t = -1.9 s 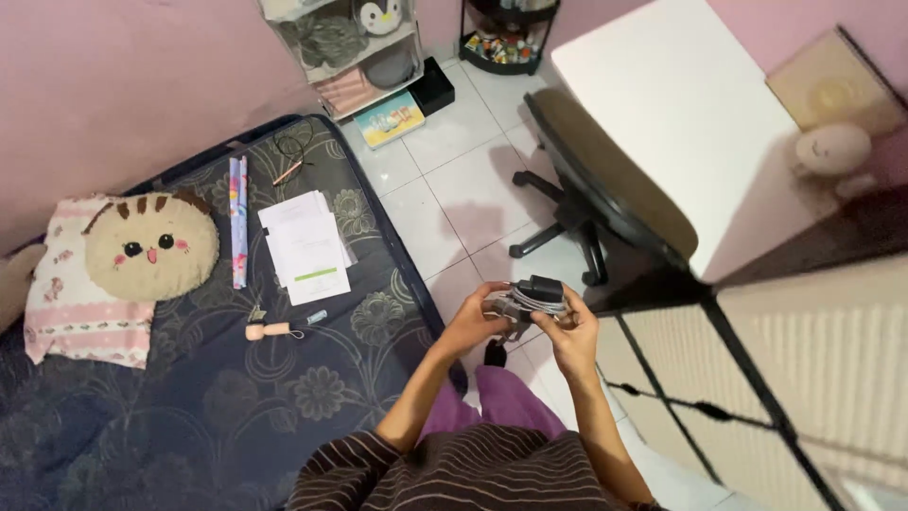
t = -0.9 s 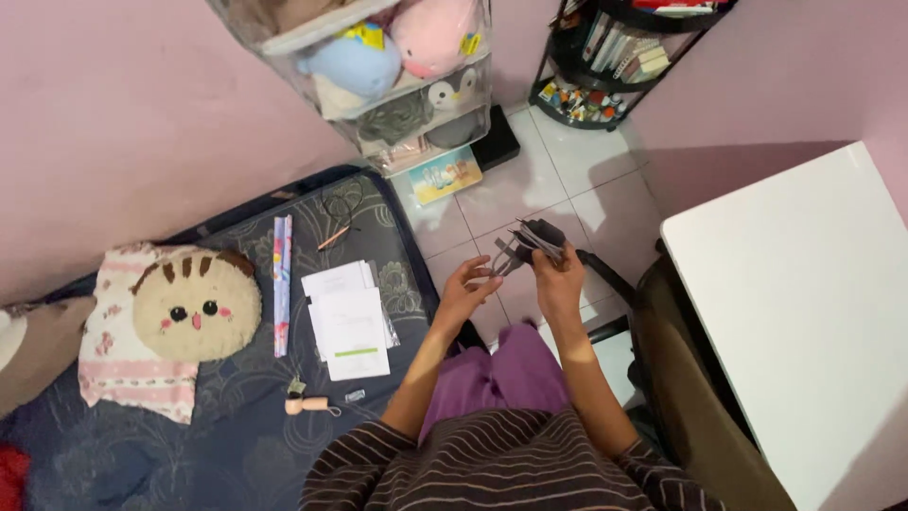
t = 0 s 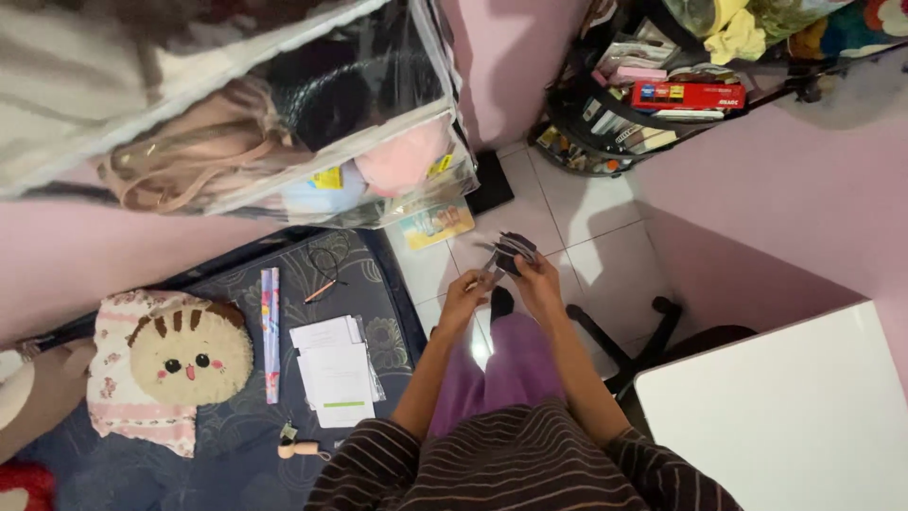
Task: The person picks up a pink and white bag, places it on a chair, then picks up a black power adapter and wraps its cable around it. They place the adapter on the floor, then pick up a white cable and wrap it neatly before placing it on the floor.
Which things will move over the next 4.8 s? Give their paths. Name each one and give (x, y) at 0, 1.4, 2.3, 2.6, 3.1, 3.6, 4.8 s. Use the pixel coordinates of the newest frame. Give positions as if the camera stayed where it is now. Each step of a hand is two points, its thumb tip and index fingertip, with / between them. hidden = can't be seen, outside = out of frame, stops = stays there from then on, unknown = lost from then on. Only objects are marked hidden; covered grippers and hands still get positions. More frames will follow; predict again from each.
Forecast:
left hand: (492, 278)/(491, 275) (467, 310)/(470, 304) outside outside outside outside outside
right hand: (515, 252)/(518, 243) (504, 299)/(507, 299) outside outside outside outside outside

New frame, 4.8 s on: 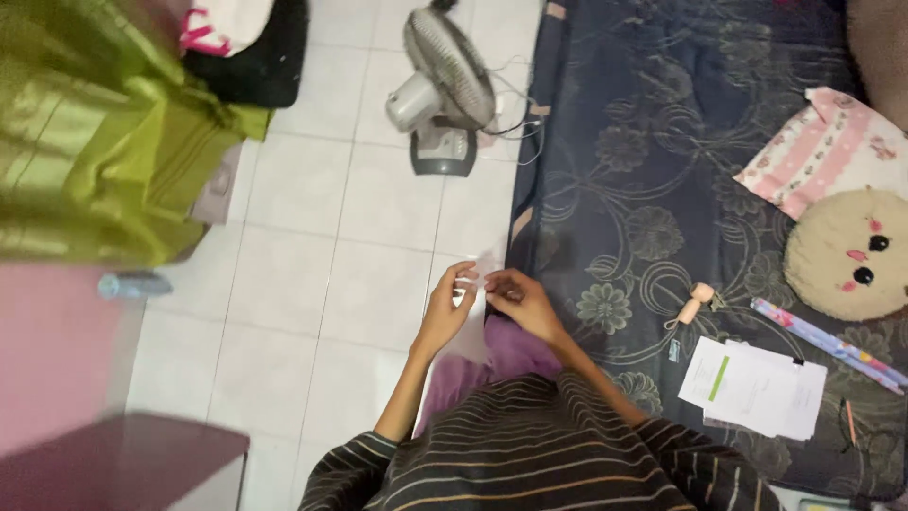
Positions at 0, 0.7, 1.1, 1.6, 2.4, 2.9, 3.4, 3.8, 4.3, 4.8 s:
small black power bank with strap: (435, 18) (435, 18) (435, 18) (435, 18) hidden hidden hidden hidden hidden outside
left hand: (474, 291)/(475, 264) (467, 87)/(476, 60) (476, 45)/(472, 24) (473, 74)/(461, 67) (496, 85)/(488, 77) (497, 84)/(490, 79) (501, 72)/(497, 70) (503, 62)/(501, 55) (504, 45)/(505, 37) (503, 41)/(503, 35)
right hand: (483, 300)/(486, 280) (490, 99)/(500, 90) (502, 47)/(508, 43) (513, 90)/(523, 89) (502, 142)/(504, 141) (501, 136)/(503, 131) (507, 144)/(510, 144) (514, 143)/(515, 143) (506, 126)/(510, 126) (511, 81)/(509, 87)

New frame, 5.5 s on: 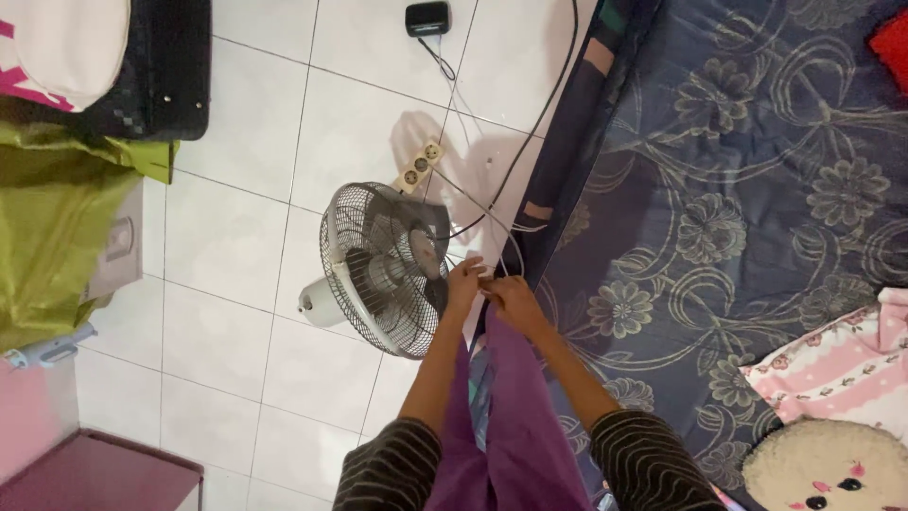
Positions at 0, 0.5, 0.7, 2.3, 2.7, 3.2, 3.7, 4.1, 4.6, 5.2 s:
white charger with cable: (475, 260) (465, 242) (483, 246) (501, 333) (472, 362) outside outside outside outside (582, 506)
small black power bank with strap: (427, 18) (428, 25) (439, 45) (405, 193) (397, 330) hidden hidden hidden outside outside
cream three-socket power strip: (420, 166) (402, 164) stops
left hand: (478, 266)/(484, 253) (475, 267)/(476, 252) (489, 271)/(481, 257) (485, 344)/(494, 336) (428, 326)/(438, 308) (461, 357)/(464, 310) (613, 448)/(603, 439) outside outside outside
right hand: (492, 295)/(480, 289) (500, 295)/(497, 288) (495, 312)/(494, 309) (480, 256)/(496, 272) (532, 225)/(517, 226) (576, 452)/(556, 455) outside (561, 366)/(581, 354) (582, 339)/(587, 333) (567, 360)/(596, 367)

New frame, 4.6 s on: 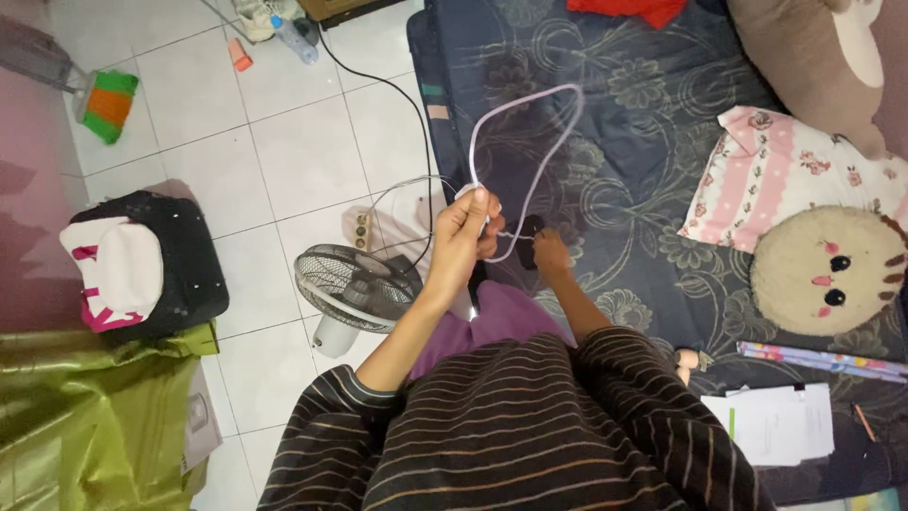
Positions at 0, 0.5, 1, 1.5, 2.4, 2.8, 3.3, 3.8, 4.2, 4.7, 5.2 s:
white charger with cable: (471, 200) (489, 241) (510, 263) (501, 263) (505, 266) (504, 262) (508, 241) (505, 243) (579, 269) (665, 325) (670, 337)
small black power bank with strap: (529, 240) (568, 271) (572, 265) (569, 275) (567, 283) (550, 267) (572, 189) stops
left hand: (478, 188)/(496, 212) (496, 230)/(507, 252) (519, 254)/(525, 277) (512, 254)/(519, 276) (513, 258)/(521, 280) (512, 253)/(519, 275) (497, 235)/(507, 256) (510, 257)/(503, 278) (532, 328)/(529, 321) (558, 334)/(570, 299) (610, 366)/(612, 359)
right hand: (537, 242)/(538, 237) (555, 274)/(577, 264) (553, 272)/(569, 282) (549, 292)/(564, 294) (558, 291)/(566, 294) (571, 271)/(566, 280) (533, 276)/(532, 278) (519, 222)/(502, 230) (572, 262)/(580, 252) (665, 314)/(706, 315) (661, 347)/(696, 329)

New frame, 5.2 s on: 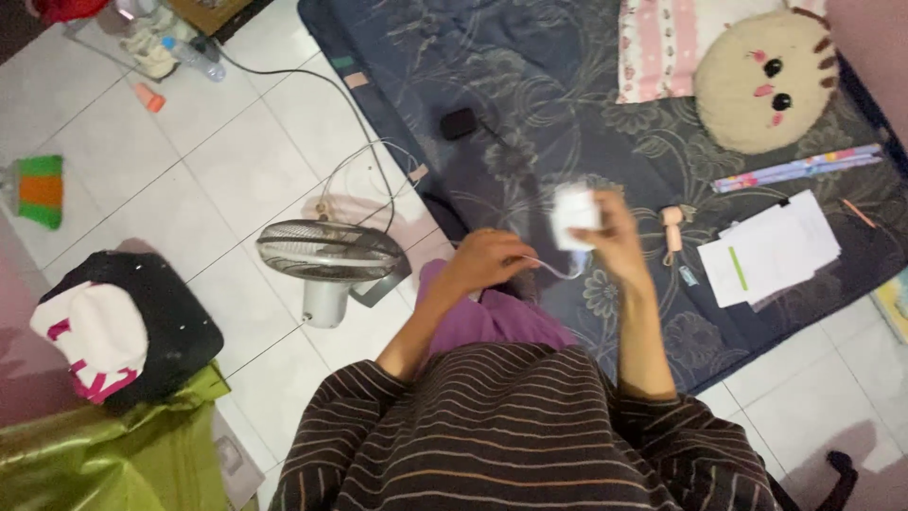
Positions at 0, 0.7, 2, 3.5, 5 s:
white charger with cable: (573, 217) (555, 267) (626, 194) (635, 211) (584, 266)
left hand: (534, 265)/(534, 259) (532, 246)/(527, 239) (545, 254)/(546, 239) (536, 259)/(533, 255) (521, 219)/(527, 216)
right hand: (571, 229)/(592, 200) (563, 287)/(550, 252) (602, 207)/(643, 191) (622, 225)/(648, 202) (589, 280)/(589, 248)

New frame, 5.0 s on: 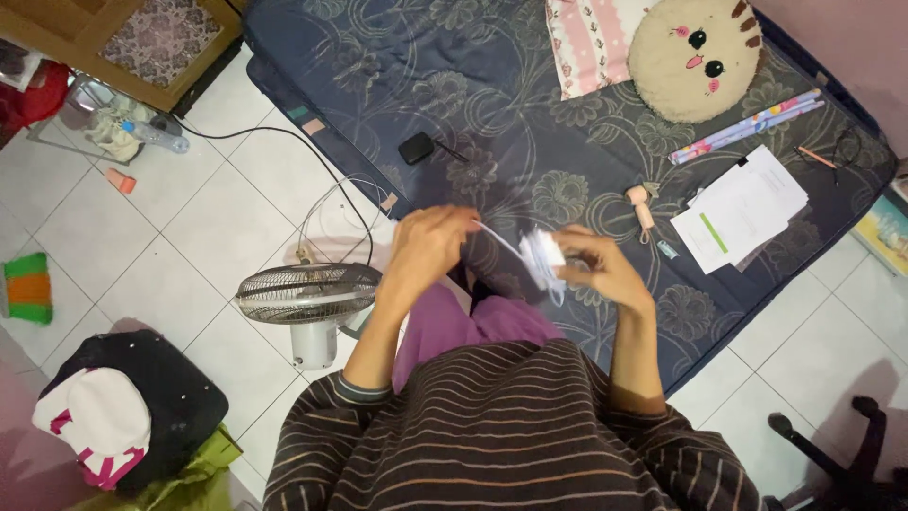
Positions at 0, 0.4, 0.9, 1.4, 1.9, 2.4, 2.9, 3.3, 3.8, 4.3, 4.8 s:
white charger with cable: (542, 260) (536, 287) (539, 276) (546, 191) (554, 203) (547, 207) (542, 212) (536, 214) (534, 220) (526, 225) (454, 246)
left hand: (472, 227)/(478, 223) (475, 217)/(486, 217) (476, 226)/(489, 222) (517, 267)/(525, 248) (506, 240)/(504, 228) (510, 235)/(503, 228) (511, 249)/(498, 233) (508, 243)/(494, 237) (493, 242)/(494, 239) (468, 229)/(466, 225) (437, 261)/(435, 231)
right hand: (552, 272)/(545, 242) (553, 302)/(533, 263) (556, 292)/(545, 247) (543, 210)/(569, 181) (547, 207)/(573, 205) (539, 220)/(570, 206) (535, 225)/(567, 211) (529, 230)/(566, 214) (527, 230)/(562, 213) (527, 237)/(552, 220) (465, 255)/(485, 228)

